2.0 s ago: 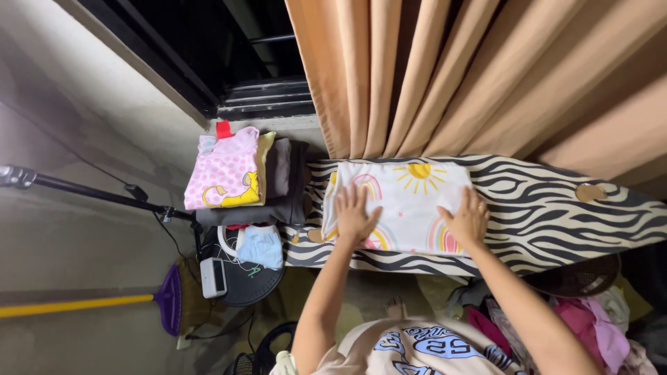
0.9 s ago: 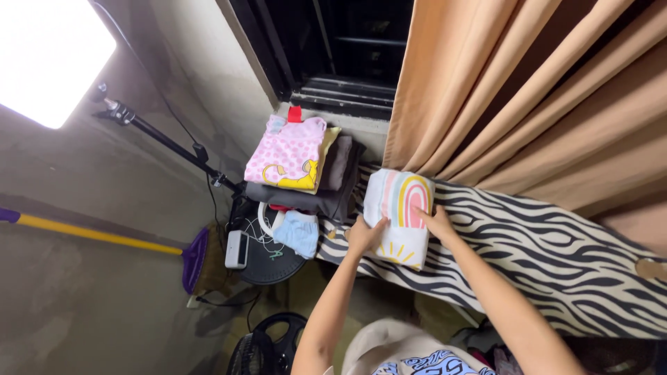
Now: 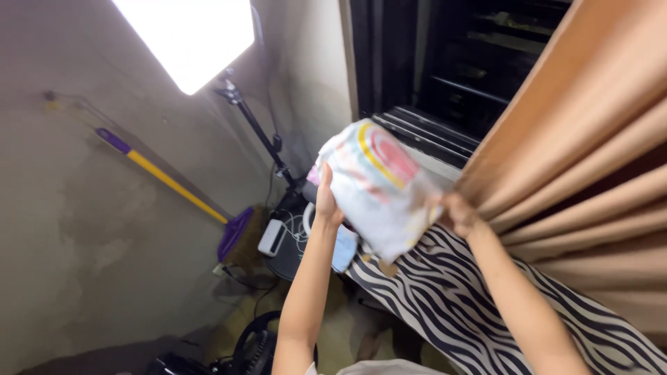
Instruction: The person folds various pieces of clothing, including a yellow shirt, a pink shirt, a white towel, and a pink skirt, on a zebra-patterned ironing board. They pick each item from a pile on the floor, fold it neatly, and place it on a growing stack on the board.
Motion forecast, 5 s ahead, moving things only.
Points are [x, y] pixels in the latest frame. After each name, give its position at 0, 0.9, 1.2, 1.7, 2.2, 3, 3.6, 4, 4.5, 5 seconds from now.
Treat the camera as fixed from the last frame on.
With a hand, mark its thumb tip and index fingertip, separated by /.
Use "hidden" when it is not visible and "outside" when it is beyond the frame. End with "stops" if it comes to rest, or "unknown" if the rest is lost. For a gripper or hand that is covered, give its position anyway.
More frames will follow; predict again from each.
white towel with rainbow and sun print: [377, 187] [363, 164] [355, 225] stops
left hand: [325, 164]/[347, 151] [364, 165]/[357, 141] [517, 136]/[545, 101] [477, 179]/[460, 135] [569, 372]/[576, 325] outside outside outside outside outside
right hand: [427, 195]/[415, 199] [427, 181]/[434, 178] [456, 184]/[453, 179] [468, 225]/[465, 220] outside/[588, 365] outside outside outside outside outside

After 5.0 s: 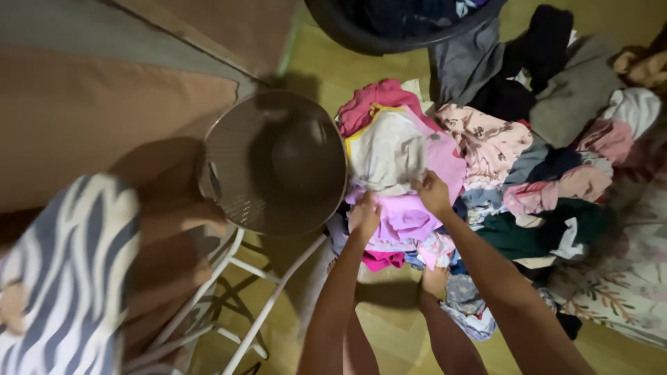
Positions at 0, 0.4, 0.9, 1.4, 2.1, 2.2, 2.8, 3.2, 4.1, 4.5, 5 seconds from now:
Minnie Mouse print top with yellow straps: [386, 151] [303, 320] hidden outside outside outside outside outside outside outside outside
left hand: [382, 205]/[372, 186] [313, 237]/[313, 227] outside outside outside outside outside outside outside outside outside
right hand: [413, 181]/[422, 179] [324, 219]/[332, 209] outside unknown

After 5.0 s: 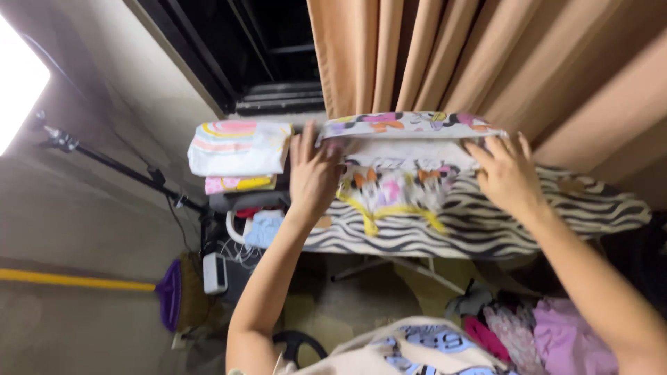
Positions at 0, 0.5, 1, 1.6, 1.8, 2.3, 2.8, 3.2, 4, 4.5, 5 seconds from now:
Minnie Mouse print top with yellow straps: [401, 167] [409, 175] [407, 182] [409, 186] [404, 220] [399, 192] [394, 193] [398, 175] [406, 209] [402, 204] [408, 211]
left hand: [339, 163]/[336, 143] [332, 155]/[332, 156] [329, 165]/[321, 161] [347, 194]/[346, 187] [365, 260]/[369, 244] [364, 224]/[359, 221] [338, 191]/[343, 184] [332, 177]/[338, 177] [363, 205]/[347, 200] [378, 213]/[378, 209] [387, 228]/[375, 231]
right hand: [481, 169]/[471, 146] [520, 129]/[514, 124] [492, 144]/[481, 149] [485, 175]/[476, 167] [483, 224]/[478, 226] [435, 198]/[431, 194] [456, 171]/[447, 172] [461, 158]/[456, 160] [446, 200]/[456, 190] [432, 215]/[437, 199] [446, 203]/[464, 205]

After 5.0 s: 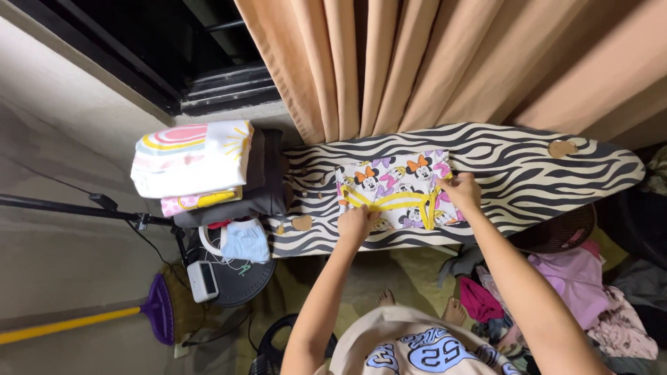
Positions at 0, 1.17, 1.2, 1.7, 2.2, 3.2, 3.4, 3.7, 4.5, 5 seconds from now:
Minnie Mouse print top with yellow straps: [398, 193] [396, 194] [395, 195] [372, 203] [367, 210] [201, 128] [209, 146] [204, 164] hidden hidden
left hand: [377, 213]/[365, 217] [361, 220]/[352, 210] [371, 217]/[360, 203] [352, 189]/[348, 195] [356, 204]/[356, 201] [93, 158]/[116, 146] [136, 162]/[119, 155] [166, 170]/[144, 155] [526, 289]/[518, 303] [541, 321]/[535, 322]
right hand: [437, 180]/[456, 180] [439, 182]/[453, 182] [437, 183]/[452, 181] [363, 202]/[365, 190] [364, 185]/[379, 172] [198, 125]/[202, 120] [213, 147]/[219, 117] [234, 165]/[227, 138] outside outside

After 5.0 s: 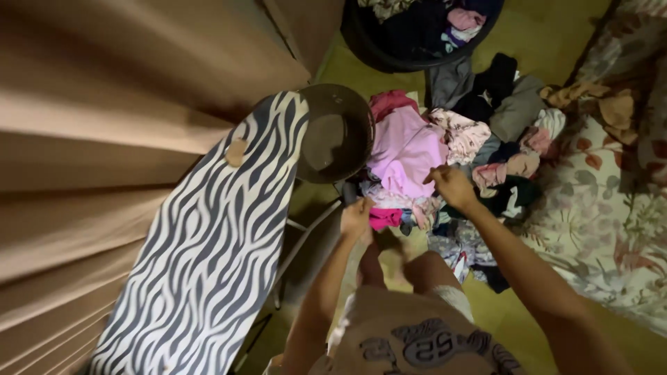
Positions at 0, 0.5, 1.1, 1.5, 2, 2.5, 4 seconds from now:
lilac pink skirt: [406, 151] [406, 151] [397, 180] [354, 213] [192, 296] [209, 262] [168, 353]
left hand: [369, 202]/[371, 203] [383, 180]/[364, 170] [379, 178]/[378, 173] [354, 238]/[327, 223] [146, 370]/[129, 366] [251, 294]/[240, 292] outside
right hand: [434, 175]/[428, 182] [393, 179]/[390, 171] [404, 168]/[397, 158] [313, 195]/[307, 201] [156, 213]/[168, 222] [267, 297]/[242, 294] [134, 216]/[136, 214]

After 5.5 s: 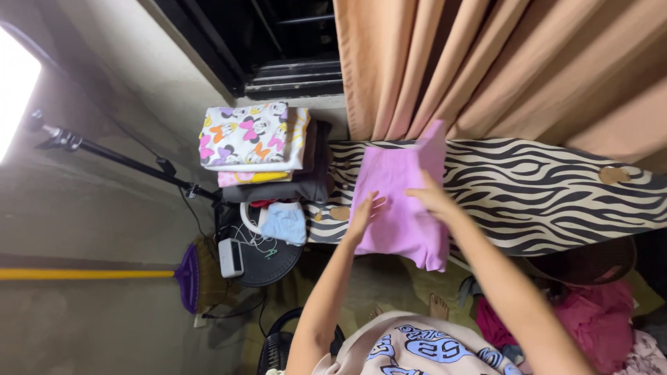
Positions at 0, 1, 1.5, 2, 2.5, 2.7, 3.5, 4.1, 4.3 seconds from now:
lilac pink skirt: [401, 203] [398, 208] [393, 216] [383, 170] [384, 195] [391, 193] [323, 107] [262, 113] [239, 124]
left hand: [369, 195]/[378, 192] [370, 183]/[364, 177] [367, 166]/[358, 168] [346, 129]/[358, 133] [367, 237]/[363, 224] [367, 216]/[364, 213] [289, 134]/[278, 115] [236, 147]/[220, 134] [268, 150]/[256, 131]
right hand: [405, 192]/[408, 169] [417, 185]/[428, 174] [413, 193]/[425, 186] [409, 127]/[406, 125] [418, 222]/[409, 203] [414, 197]/[412, 184] [362, 97]/[356, 90] [305, 108]/[312, 106] [318, 131]/[322, 117]

